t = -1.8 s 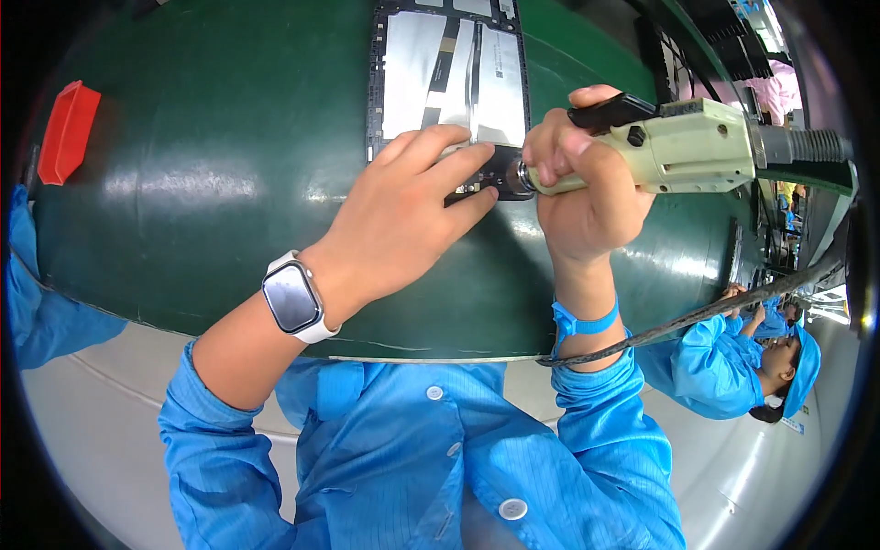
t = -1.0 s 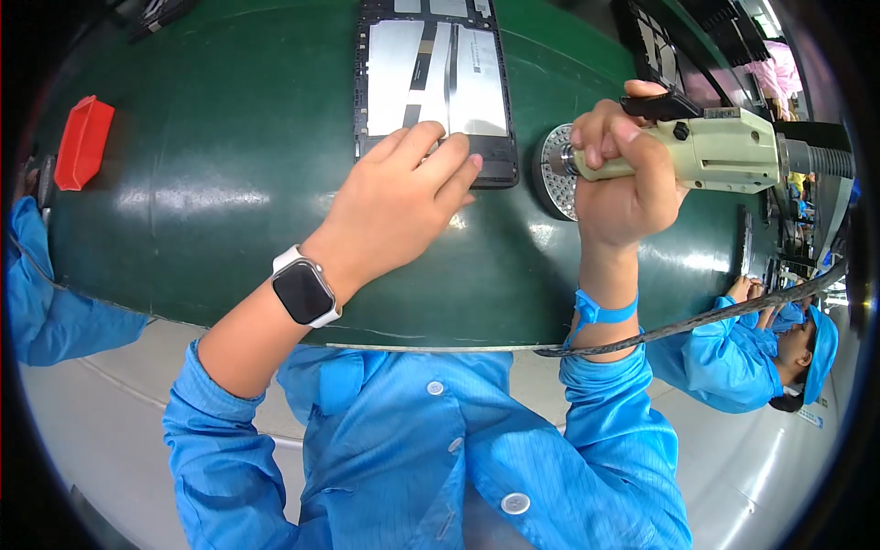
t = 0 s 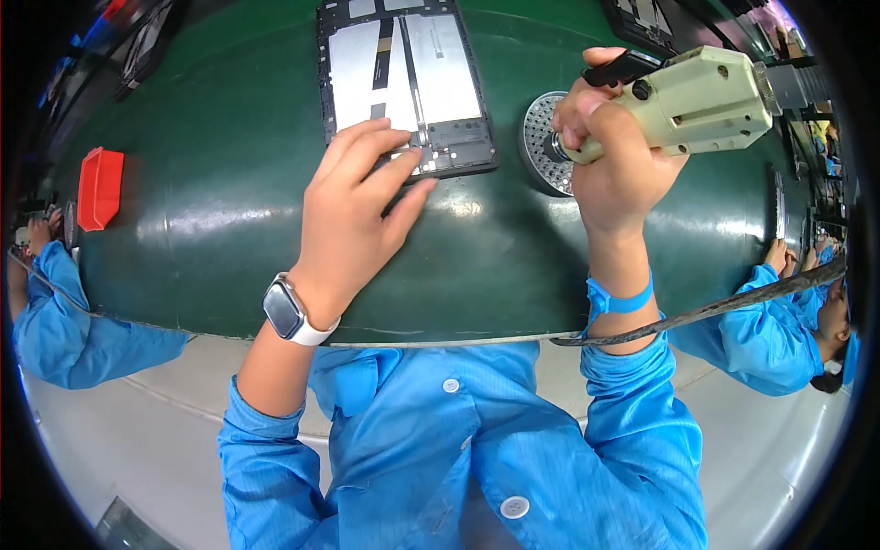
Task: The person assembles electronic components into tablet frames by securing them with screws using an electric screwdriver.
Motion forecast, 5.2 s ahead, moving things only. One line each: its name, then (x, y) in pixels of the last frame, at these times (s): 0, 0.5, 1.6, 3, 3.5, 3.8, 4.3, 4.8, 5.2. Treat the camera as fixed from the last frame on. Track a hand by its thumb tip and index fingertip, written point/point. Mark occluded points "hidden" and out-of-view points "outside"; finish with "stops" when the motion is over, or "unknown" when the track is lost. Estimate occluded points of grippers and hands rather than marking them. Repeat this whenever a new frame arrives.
pale green electric screwdriver: (685, 104) (685, 108) (689, 105) (670, 98) (734, 143) (682, 137) (677, 111) (674, 120) (681, 118)
black and silver tablet frame: (404, 82) (407, 84) (415, 84) (269, 14) outside stops
black and silver tablet frame: (639, 21) (639, 21) (639, 21) (639, 21) (639, 21) outside outside (414, 57) (414, 59)
left hand: (423, 183)/(417, 153) (431, 185)/(433, 159) (430, 179)/(425, 151) (303, 26)/(265, 7) (458, 49)/(456, 9) (540, 21)/outside outside (449, 155)/(444, 129) (469, 163)/(475, 147)
right hand: (592, 97)/(589, 53) (589, 99)/(584, 55) (595, 94)/(594, 51) (601, 97)/(599, 70) (642, 117)/(655, 77) (603, 123)/(626, 91) (612, 104)/(639, 74) (602, 114)/(614, 80) (604, 107)/(620, 79)

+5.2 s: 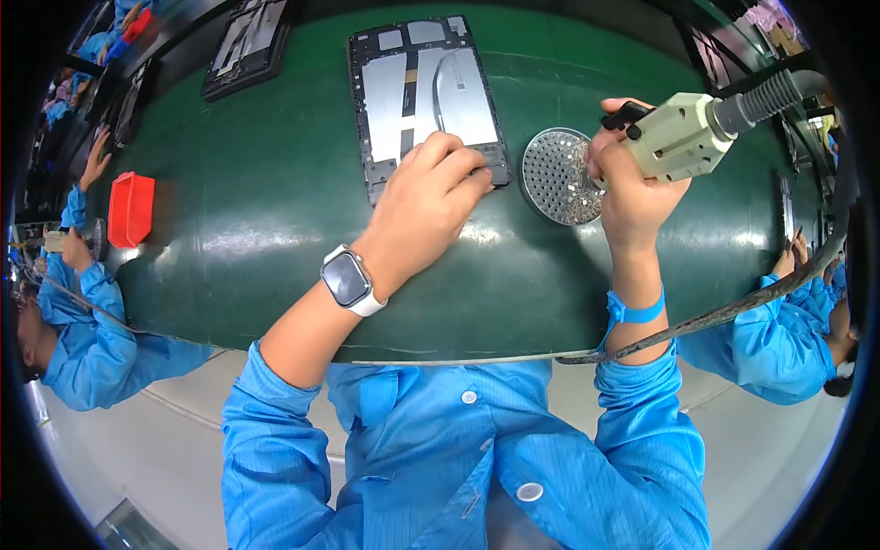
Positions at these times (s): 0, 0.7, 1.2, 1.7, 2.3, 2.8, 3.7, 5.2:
pale green electric screwdriver: (674, 139) (625, 108) (623, 106) (642, 107) (675, 198) (669, 197) (604, 92) (656, 120)
black and silver tablet frame: (426, 107) (411, 110) (409, 112) (420, 108) (441, 100) (438, 106) (392, 114) (417, 101)
left hand: (480, 192)/(485, 178) (488, 195)/(486, 182) (485, 197)/(484, 182) (481, 195)/(484, 180) (470, 203)/(477, 184) (471, 203)/(479, 186) (464, 214)/(474, 188) (447, 174)/(451, 160)
right hand: (601, 135)/(615, 106) (546, 118)/(542, 84) (540, 122)/(536, 88) (563, 121)/(557, 78) (590, 203)/(599, 164) (584, 203)/(594, 170) (514, 117)/(498, 72) (575, 125)/(577, 83)

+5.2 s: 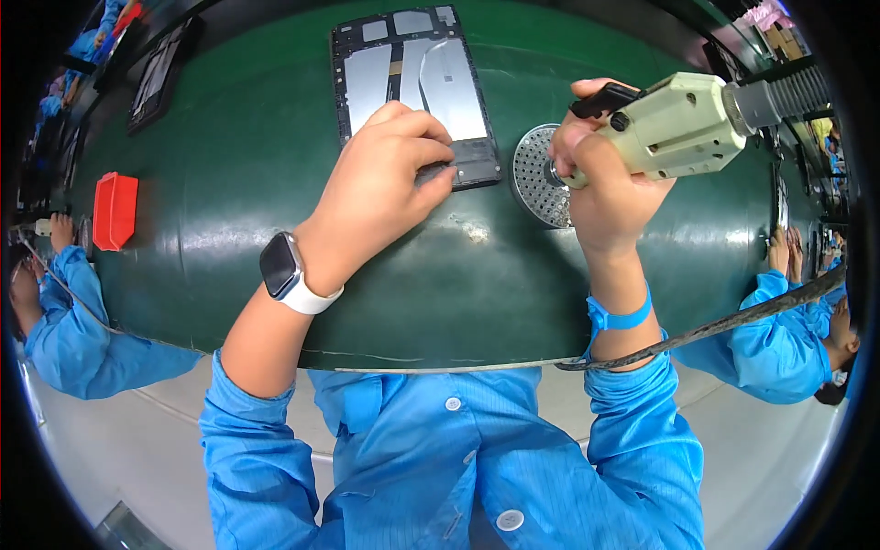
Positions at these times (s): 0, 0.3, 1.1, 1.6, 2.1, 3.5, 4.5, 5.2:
pale green electric screwdriver: (667, 128) (674, 128) (676, 125) (684, 131) (665, 145) (596, 93) (584, 91) (578, 80)
black and silver tablet frame: (410, 96) (414, 96) (415, 97) (421, 91) (458, 135) (413, 126) hidden (417, 122)
left hand: (440, 174)/(445, 159) (433, 173)/(444, 159) (435, 185)/(441, 168) (428, 168)/(434, 156) (434, 168)/(442, 159) (432, 146)/(432, 140) unknown
right hand: (580, 128)/(584, 83) (587, 127)/(591, 81) (580, 129)/(581, 78) (587, 130)/(590, 102) (594, 118)/(593, 70) (521, 85)/(518, 45) (501, 83)/(499, 42) (496, 77)/(492, 36)

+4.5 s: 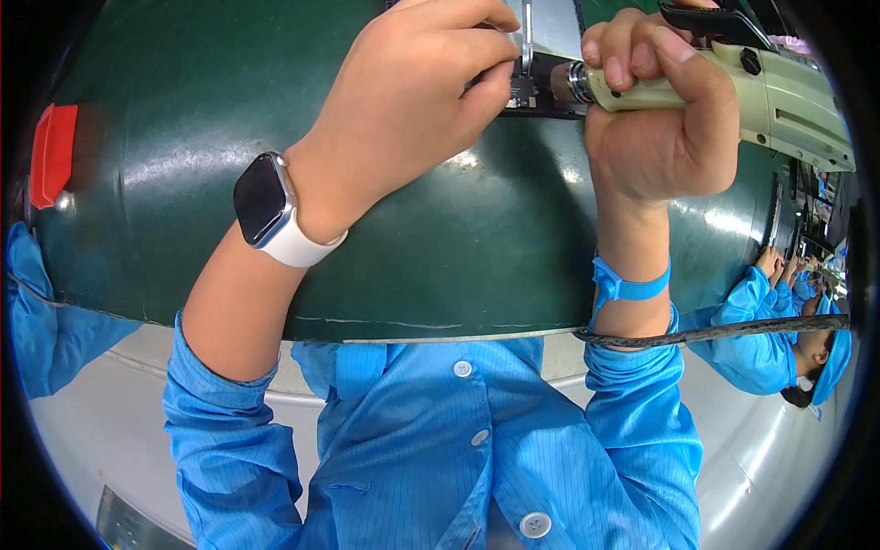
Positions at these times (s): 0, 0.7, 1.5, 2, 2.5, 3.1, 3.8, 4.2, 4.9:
pale green electric screwdriver: (763, 103) (764, 90) (737, 57) (769, 87) (804, 148) (809, 184) (802, 190) (801, 182) (801, 178)
black and silver tablet frame: hidden (508, 23) (481, 21) (487, 23) (501, 12) outside (551, 3) (560, 23) (564, 43)
right hand: (687, 38)/outside (682, 27)/outside (637, 6)/outside (699, 26)/outside (756, 98)/(742, 34) (769, 143)/(769, 77) (765, 147)/(768, 85) (776, 156)/(774, 83) (774, 156)/(771, 78)

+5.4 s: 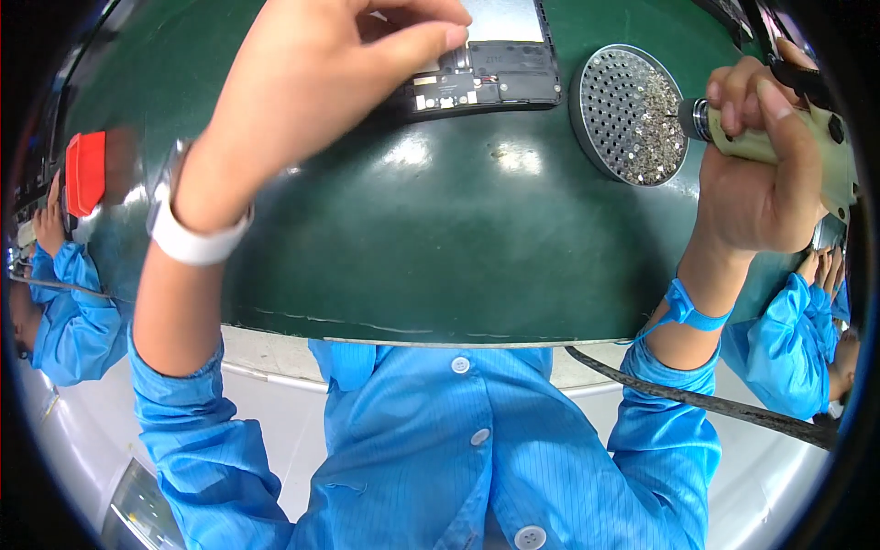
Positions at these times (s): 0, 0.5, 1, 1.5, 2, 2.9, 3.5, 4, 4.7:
pale green electric screwdriver: (822, 151) hidden (807, 220) (798, 206) (818, 224) (773, 162) (786, 160) (781, 142) (796, 171)
black and silver tablet frame: (461, 30) outside hidden hidden hidden hidden hidden hidden hidden
black and silver tablet frame: hidden (748, 28) (748, 28) (748, 28) (748, 28) outside (397, 8) (410, 17) (402, 26)
left hand: (467, 47)/(471, 41) outside unknown
right hand: (781, 120)/(763, 29) (798, 146)/(782, 62) (707, 172)/(731, 110) (693, 162)/(724, 102) (757, 161)/(780, 124) (693, 110)/(733, 85) (689, 114)/(715, 62) (683, 98)/(721, 61) (656, 122)/(651, 18)

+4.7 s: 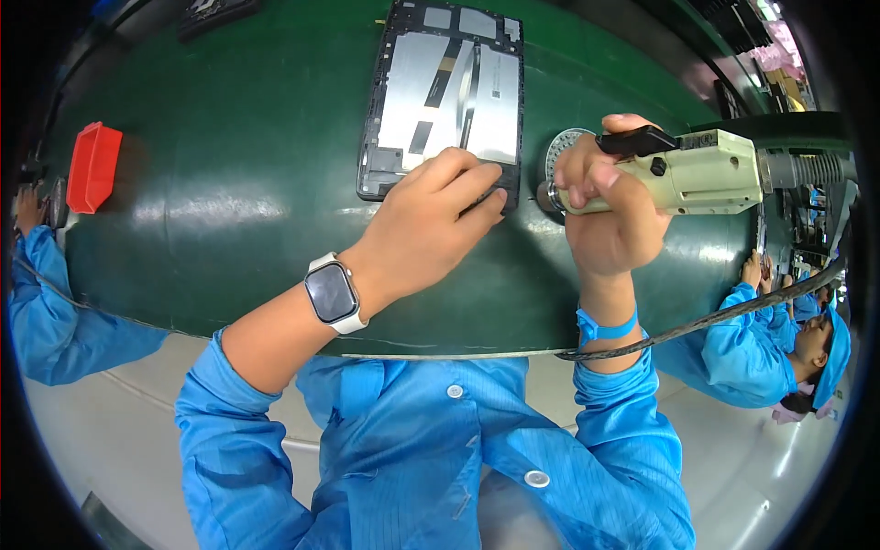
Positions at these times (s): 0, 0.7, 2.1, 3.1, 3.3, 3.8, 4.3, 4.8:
pale green electric screwdriver: (690, 175) (668, 174) (725, 218) (645, 155) (692, 156) (701, 162) (689, 159) (739, 176)
black and silver tablet frame: (445, 104) (450, 106) (452, 100) (435, 102) (452, 96) (489, 100) (495, 102) (503, 29)
left hand: (483, 219)/(495, 199) (480, 218)/(500, 198) (451, 186)/(463, 162) (460, 174)/(457, 155) (473, 216)/(487, 176) (460, 207)/(465, 184) (465, 216)/(474, 178) (387, 117)/(382, 75)
right hand: (607, 168)/(605, 109) (567, 172)/(578, 126) (650, 194)/(659, 148) (523, 160)/(534, 102) (583, 151)/(585, 91) (618, 147)/(628, 101) (609, 143)/(621, 102) (663, 158)/(666, 118)

